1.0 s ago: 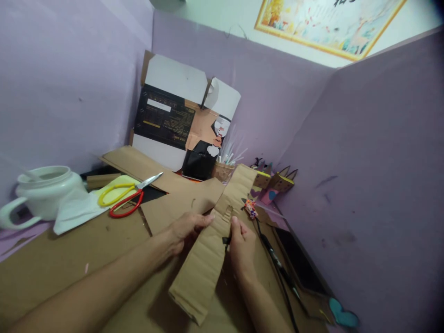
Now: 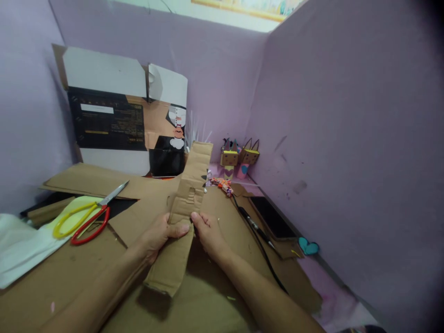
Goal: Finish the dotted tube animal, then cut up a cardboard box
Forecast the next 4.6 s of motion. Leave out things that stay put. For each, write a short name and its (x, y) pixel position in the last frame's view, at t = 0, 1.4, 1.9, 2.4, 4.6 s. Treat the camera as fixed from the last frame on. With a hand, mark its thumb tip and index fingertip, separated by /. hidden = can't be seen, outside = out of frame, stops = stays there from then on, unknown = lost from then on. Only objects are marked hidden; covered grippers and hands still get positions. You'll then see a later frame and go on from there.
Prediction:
folded brown cardboard strip: (186, 209) (186, 225) (156, 270) (169, 263) (177, 255)
left hand: (191, 229)/(191, 222) (175, 215)/(179, 218) (132, 251)/(129, 257) (148, 322)/(162, 271) unknown
right hand: (191, 213)/(197, 228) (201, 222)/(200, 212) (175, 325)/(171, 310) (188, 303)/(178, 265) (210, 265)/(194, 255)

